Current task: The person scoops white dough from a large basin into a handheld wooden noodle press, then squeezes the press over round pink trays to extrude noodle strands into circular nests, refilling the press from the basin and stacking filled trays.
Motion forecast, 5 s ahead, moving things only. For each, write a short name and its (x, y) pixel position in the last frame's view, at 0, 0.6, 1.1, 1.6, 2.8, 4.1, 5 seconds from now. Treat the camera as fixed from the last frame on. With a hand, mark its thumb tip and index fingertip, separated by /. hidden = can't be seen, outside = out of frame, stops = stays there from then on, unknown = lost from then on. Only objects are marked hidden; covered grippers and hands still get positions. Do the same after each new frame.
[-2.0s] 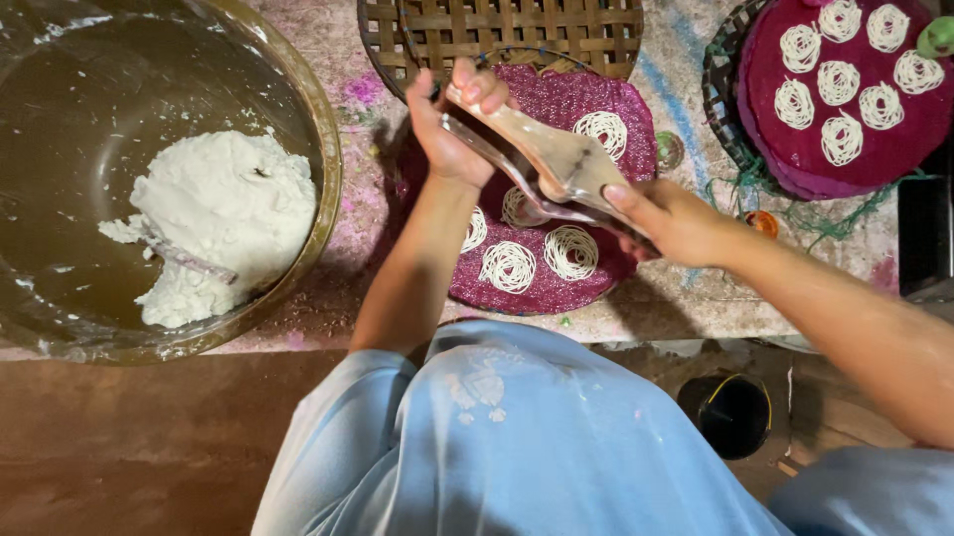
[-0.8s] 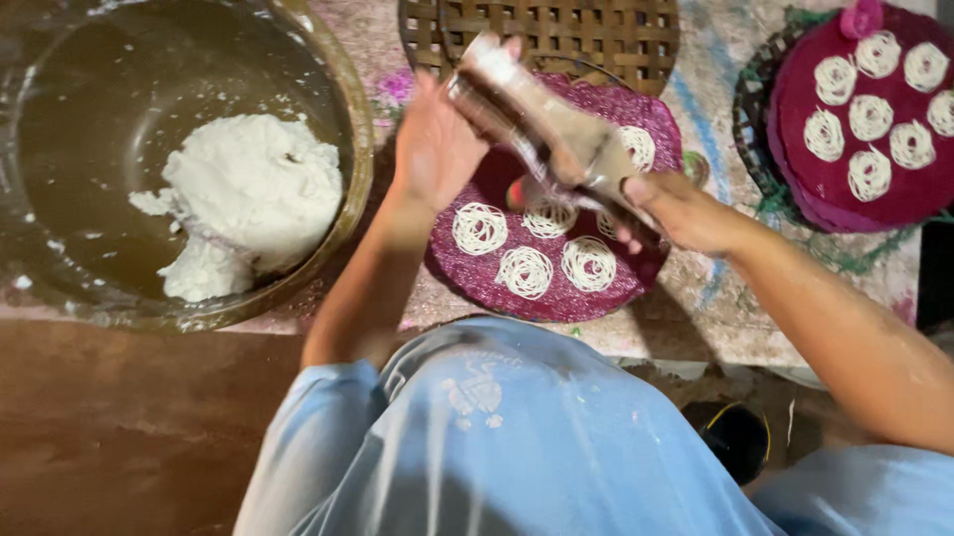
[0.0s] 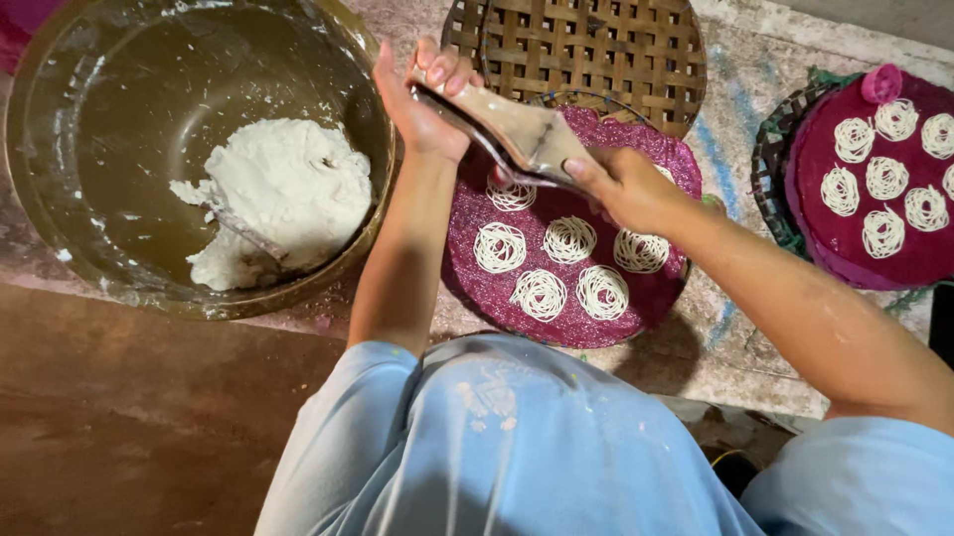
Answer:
wooden noodle press: (522, 141) (554, 138) (601, 119) (618, 142) (646, 134) (794, 188) (319, 330)
left hand: (389, 51)/(426, 78) (492, 96)/(522, 122) (498, 113)/(503, 89) (514, 31)/(538, 74) (591, 112)/(611, 134) (482, 170)/(483, 162) (329, 310)/(351, 276)
right hand: (577, 163)/(590, 194) (607, 162)/(600, 180) (647, 159)/(637, 188) (671, 176)/(670, 194) (702, 168)/(700, 190) (806, 273)/(741, 260) (386, 344)/(365, 251)

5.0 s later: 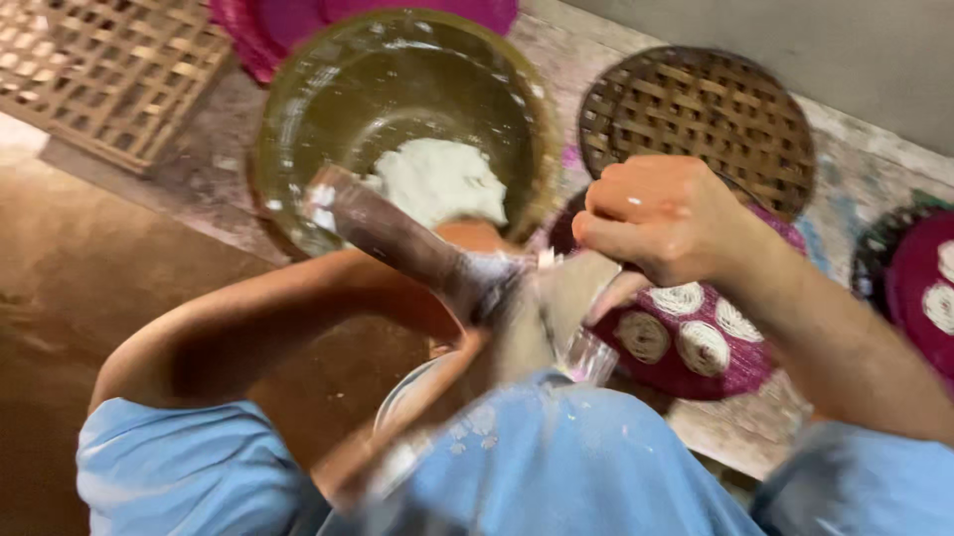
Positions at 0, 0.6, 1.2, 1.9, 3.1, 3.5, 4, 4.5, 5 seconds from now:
wooden noodle press: (499, 305) (346, 201) (289, 139) (280, 137) (362, 146) (325, 82) (337, 94) (341, 131) (345, 135)
dough-smeared flat spatula: hidden hidden hidden (376, 160) (357, 138) (372, 162) (410, 140) (356, 113) (344, 106)
left hand: (497, 295)/(514, 273) (307, 213)/(339, 198) (317, 151)/(279, 105) (314, 147)/(273, 105) (375, 166)/(363, 114) (342, 101)/(307, 48) (353, 108)/(307, 45) (366, 169)/(352, 106) (354, 173)/(359, 103)
right hand: (584, 319)/(582, 240) (504, 213)/(526, 201) (408, 203)/(397, 187) (418, 176)/(428, 182) (412, 161)/(400, 148) (404, 185)/(389, 145) (424, 155)/(425, 140) (437, 136)/(431, 133) (432, 131)/(423, 123)

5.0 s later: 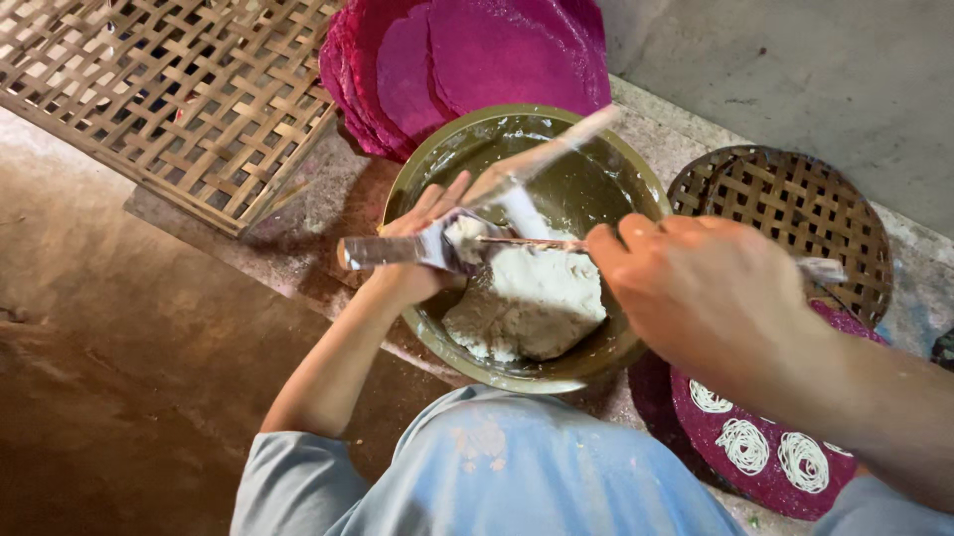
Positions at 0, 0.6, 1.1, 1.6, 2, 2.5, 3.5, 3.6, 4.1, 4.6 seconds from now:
wooden noodle press: (470, 226) (469, 194) (468, 181) (457, 188) (472, 152) (480, 162) (667, 391) (727, 371) outside outside
dough-smeared flat spatula: (544, 244) (502, 201) (513, 241) (583, 158) (538, 186) (521, 195) (441, 276) stops
round tray with dark pink mesh mat: (768, 432) (768, 432) (768, 432) (768, 432) (768, 432) (768, 432) (768, 432) (768, 432) (745, 385) (750, 372)
left hand: (471, 261)/(490, 199) (475, 214)/(455, 156) (475, 200)/(456, 152) (436, 258)/(451, 227) (493, 213)/(490, 183) (496, 215)/(490, 191) (684, 429)/(708, 384) (732, 441)/(765, 396) (785, 324)/(791, 254) (714, 300)/(690, 286)
right hand: (625, 273)/(611, 260) (543, 256)/(532, 213) (535, 268)/(526, 236) (618, 184)/(597, 146) (552, 213)/(550, 181) (537, 227)/(535, 221) (750, 446)/(778, 426) (799, 458)/(844, 383) outside/(921, 469) outside/(926, 501)

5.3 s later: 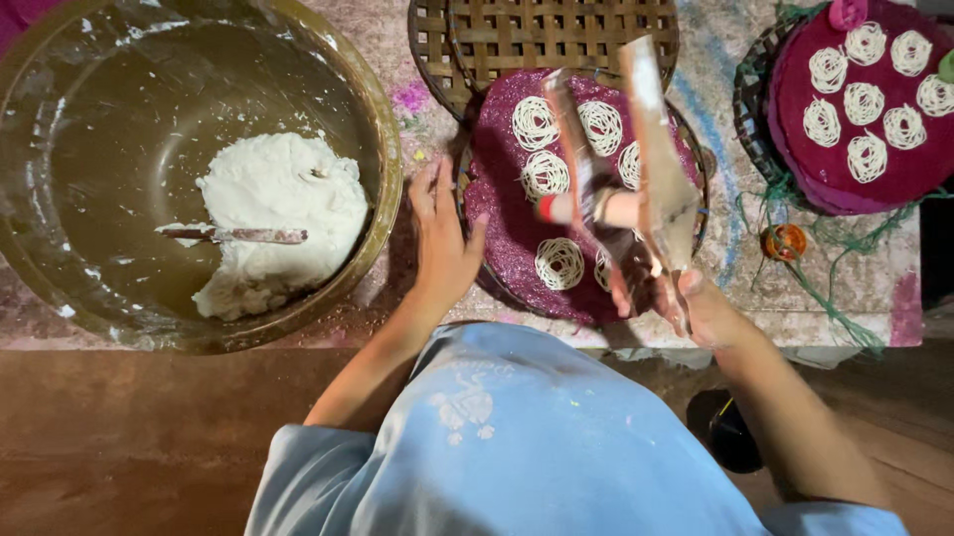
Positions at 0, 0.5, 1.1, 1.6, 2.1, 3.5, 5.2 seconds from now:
wooden noodle press: (626, 201) (578, 195) (541, 176) (551, 169) (595, 143) (637, 172) (783, 268)
left hand: (483, 217)/(444, 159) (450, 95)/(479, 100) (430, 80)/(454, 86) (452, 83)/(502, 98) (494, 204)/(484, 152) outside outside
right hand: (674, 281)/(637, 285) (646, 226)/(619, 279) (603, 211)/(605, 261) (613, 204)/(614, 235) (640, 191)/(619, 213) (680, 242)/(610, 228) (791, 340)/(709, 285)

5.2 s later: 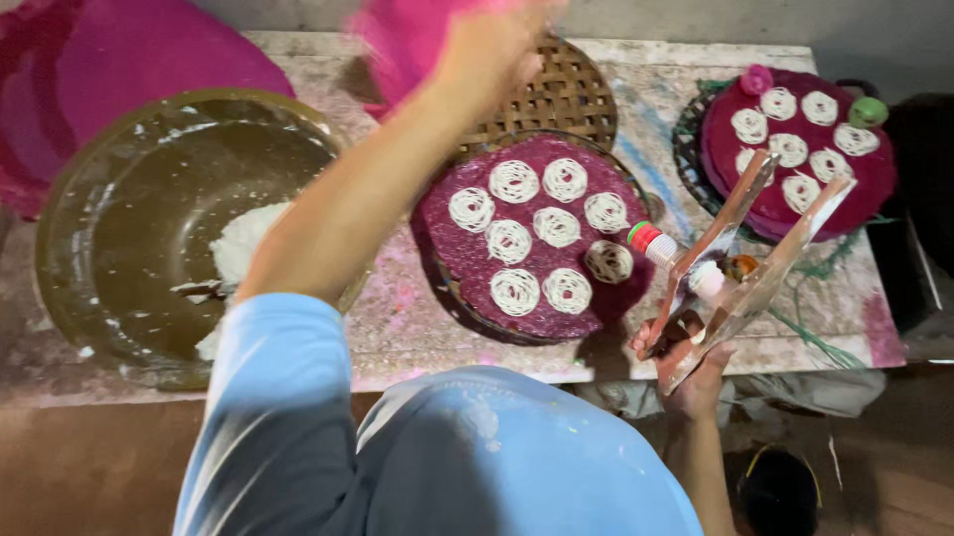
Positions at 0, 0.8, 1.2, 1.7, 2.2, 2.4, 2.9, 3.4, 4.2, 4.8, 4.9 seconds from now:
wooden noodle press: (723, 283) (751, 298) (672, 270) (528, 241) (523, 241) (542, 230) (551, 223) (524, 238) (475, 203) (499, 186) (498, 183)
bright pink mesh mat: (417, 48) (546, 220) stops
left hand: (540, 53)/(554, 13) (612, 307)/(650, 279) (570, 219)/(579, 196) (419, 164)/(447, 176) (418, 165)/(446, 179) (441, 165)/(464, 177) (497, 213)/(522, 231) (399, 174)/(455, 160) (359, 145)/(393, 164) (440, 176)/(484, 200) (441, 178)/(473, 190)
right hand: (739, 347)/(666, 308) (774, 369)/(707, 340) (710, 327)/(643, 317) (585, 267)/(595, 309) (576, 258)/(590, 301) (596, 252)/(613, 288) (602, 249)/(611, 276) (584, 244)/(580, 290) (528, 207)/(542, 235) (554, 198)/(559, 222) (552, 202)/(557, 221)

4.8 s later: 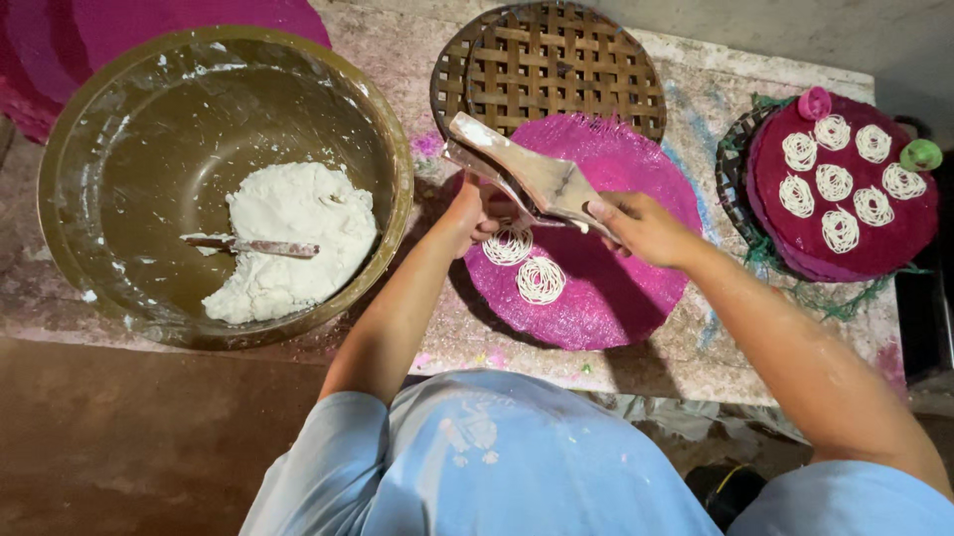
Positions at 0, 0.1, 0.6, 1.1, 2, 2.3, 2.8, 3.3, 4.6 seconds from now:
wooden noodle press: (537, 182) (536, 177) (550, 193) (542, 149) (557, 121) (585, 91) (360, 297) (123, 252) (89, 227)
left hand: (475, 160)/(516, 191) (475, 163)/(505, 179) (461, 106)/(493, 96) (425, 72)/(460, 97) (506, 103)/(532, 127) (517, 159)/(502, 121) (379, 352)/(408, 301) (79, 278)/(122, 257) (131, 229)/(69, 198)
right hand: (594, 204)/(593, 229) (591, 207)/(590, 226) (612, 202)/(602, 241) (590, 157)/(596, 185) (606, 144)/(610, 174) (624, 131)/(614, 145) (454, 303)/(439, 206) (301, 260)/(322, 233) (299, 258)/(282, 248)

